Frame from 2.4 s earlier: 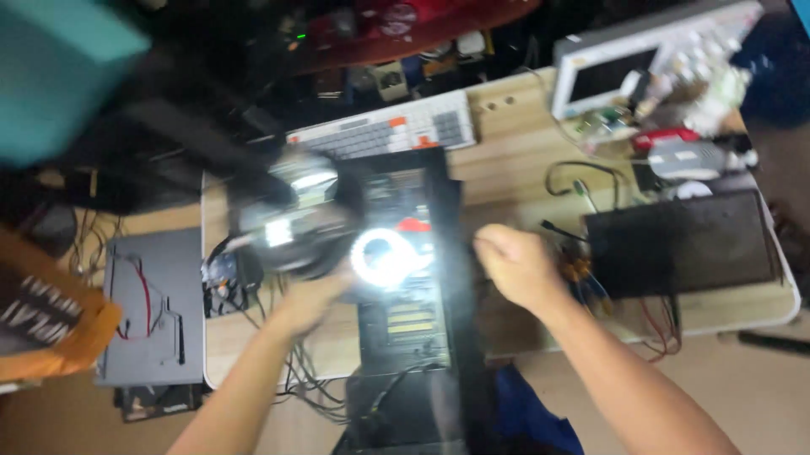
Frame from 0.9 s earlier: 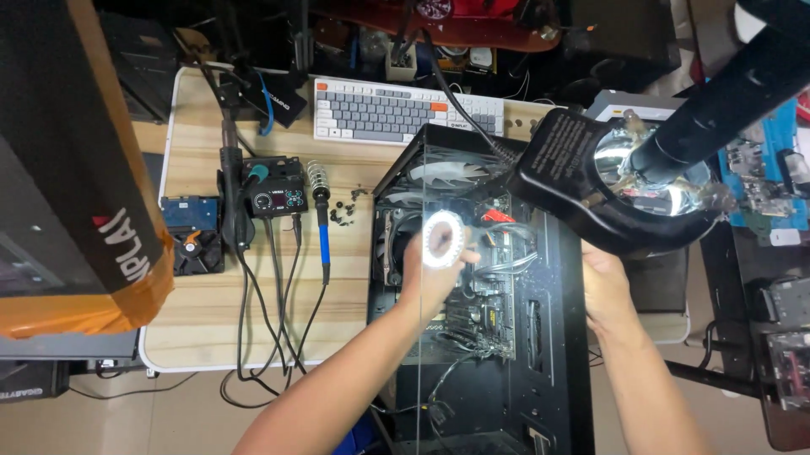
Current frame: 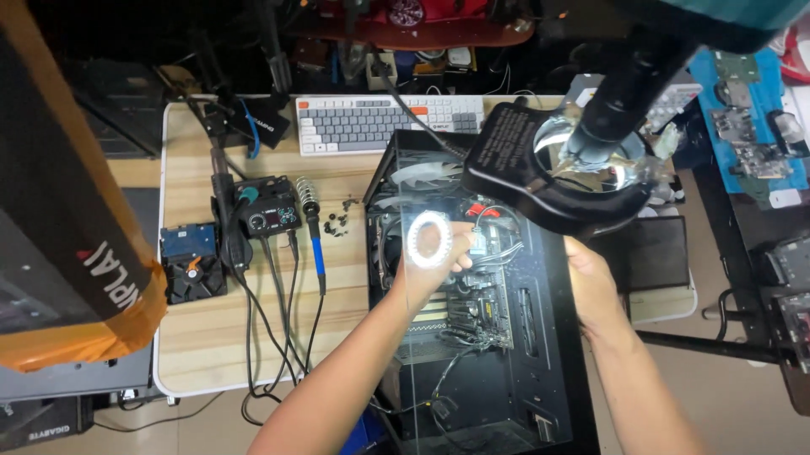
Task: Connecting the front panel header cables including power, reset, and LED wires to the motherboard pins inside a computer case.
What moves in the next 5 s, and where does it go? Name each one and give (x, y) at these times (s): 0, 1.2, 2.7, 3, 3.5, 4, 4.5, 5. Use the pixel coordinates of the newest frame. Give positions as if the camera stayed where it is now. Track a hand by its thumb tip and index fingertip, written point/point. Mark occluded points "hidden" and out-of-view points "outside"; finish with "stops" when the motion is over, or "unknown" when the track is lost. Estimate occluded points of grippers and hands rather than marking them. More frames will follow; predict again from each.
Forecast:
left hand: (472, 240)/(474, 230) (502, 240)/(500, 235) (475, 250)/(473, 241) (482, 249)/(478, 248) (480, 253)/(464, 246) (482, 257)/(448, 249) (484, 256)/(443, 249) (484, 258)/(472, 256)
right hand: (535, 250)/(526, 249) (532, 249)/(525, 244) (547, 242)/(533, 239) (564, 249)/(545, 246) (568, 254)/(550, 243) (573, 248)/(544, 242) (580, 256)/(544, 248) (580, 264)/(548, 253)

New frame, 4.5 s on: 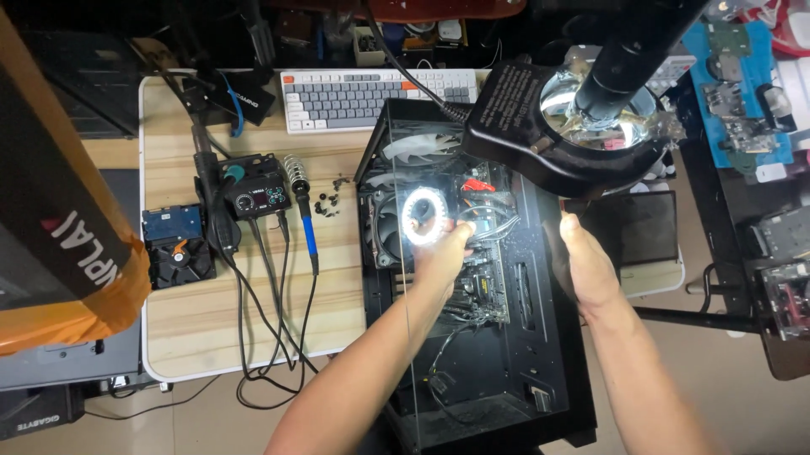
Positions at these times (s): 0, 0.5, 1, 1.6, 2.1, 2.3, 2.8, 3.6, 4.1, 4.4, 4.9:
black computer case with glass panel: (473, 278) (472, 278) (475, 278) (473, 278) (467, 285) (465, 283) (490, 275) (449, 290) (458, 279) (458, 279) (454, 272)
left hand: (474, 230)/(432, 225) (474, 231)/(462, 230) (479, 230)/(457, 222) (478, 235)/(465, 227) (321, 288)/(330, 285) (335, 299)/(347, 290) (389, 293)/(381, 278) (337, 325)/(331, 306) (366, 311)/(350, 292) (367, 309)/(354, 291) (393, 307)/(367, 285)
right hand: (570, 226)/(534, 219) (569, 234)/(538, 224) (575, 203)/(524, 203) (567, 240)/(535, 228) (527, 312)/(577, 261) (520, 300)/(575, 256) (588, 287)/(613, 253) (555, 261)/(541, 251) (545, 253)/(523, 258) (544, 252)/(517, 254) (630, 260)/(619, 251)

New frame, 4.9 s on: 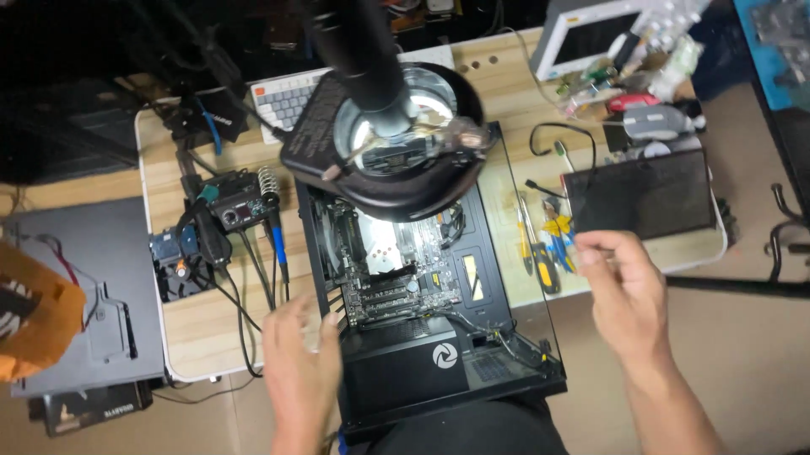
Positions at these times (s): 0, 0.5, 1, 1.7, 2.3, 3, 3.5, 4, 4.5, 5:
left hand: (332, 319)/(310, 298) (446, 218)/(446, 222) (442, 227)/(436, 227) (439, 227)/(432, 225) (442, 229)/(438, 226) (503, 320)/(488, 309) (504, 322)/(503, 314) (496, 320)/(497, 313) (482, 318)/(479, 311) (437, 228)/(437, 229)
right hand: (588, 252)/(580, 241) (450, 257)/(446, 252) (450, 259)/(439, 241) (451, 252)/(441, 238) (449, 247)/(440, 238) (451, 231)/(452, 226) (450, 229)/(452, 228) (447, 229)/(454, 232) (473, 252)/(473, 247) (446, 252)/(437, 239)

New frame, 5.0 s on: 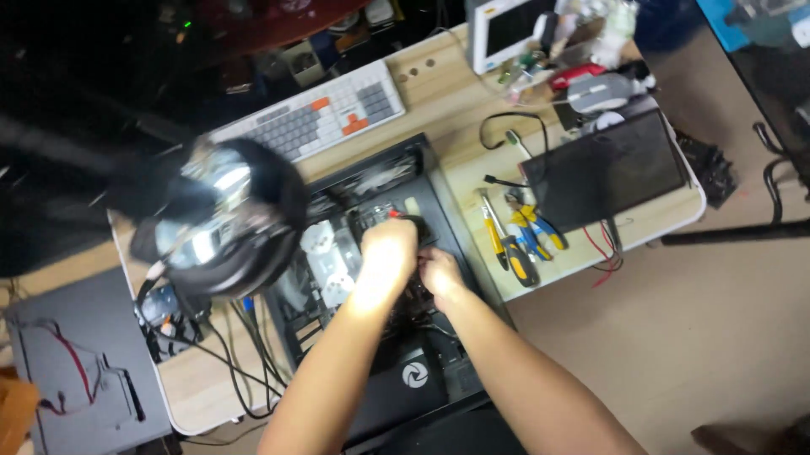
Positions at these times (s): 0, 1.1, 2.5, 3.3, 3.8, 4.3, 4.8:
left hand: (402, 243)/(403, 244) (399, 239)/(401, 240) (402, 247)/(399, 247) (396, 241)/(394, 240) (403, 250)/(398, 245) (402, 230)/(403, 235) (417, 269)/(416, 245)
right hand: (422, 263)/(412, 251) (422, 266)/(410, 254) (417, 260)/(412, 259) (416, 267)/(412, 257) (417, 265)/(410, 249) (405, 267)/(405, 252) (424, 249)/(424, 226)

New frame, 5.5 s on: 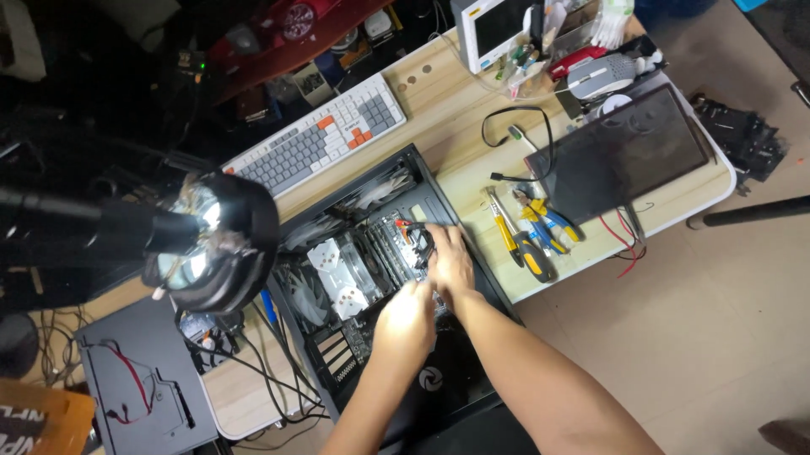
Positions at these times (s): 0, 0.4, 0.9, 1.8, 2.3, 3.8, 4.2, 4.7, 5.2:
left hand: (429, 301)/(431, 298) (384, 393)/(389, 376) (383, 398)/(385, 379) (430, 262)/(434, 261) (421, 271)/(429, 260) (404, 339)/(413, 325) (419, 268)/(420, 267) (414, 264)/(417, 265) (428, 266)/(424, 263)
right hand: (438, 254)/(427, 225) (434, 253)/(419, 233) (438, 253)/(427, 222) (511, 300)/(510, 295) (531, 294)/(524, 275) (426, 248)/(426, 248) (424, 249)/(422, 258) (427, 241)/(422, 250) (426, 253)/(422, 251)

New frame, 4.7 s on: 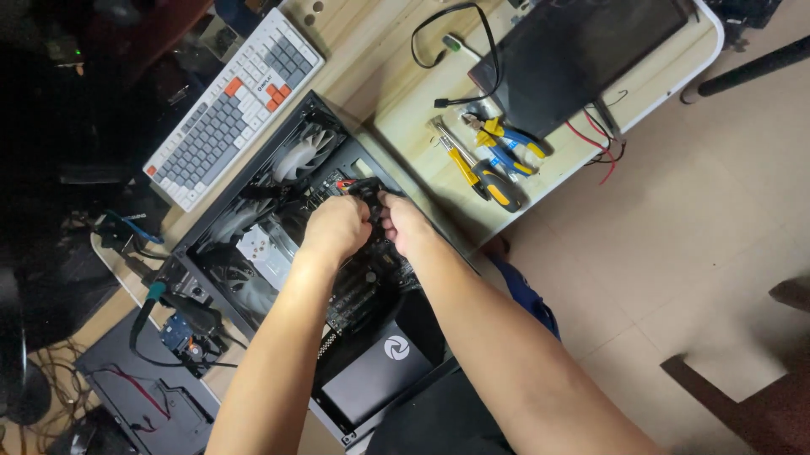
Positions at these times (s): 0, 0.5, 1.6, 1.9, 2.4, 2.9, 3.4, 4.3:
left hand: (362, 225)/(369, 224) (377, 224)/(374, 221) (370, 219)/(373, 222) (362, 222)/(363, 225) (361, 198)/(369, 194) (362, 209)/(376, 207) (362, 192)/(369, 191) (285, 350)/(306, 328)

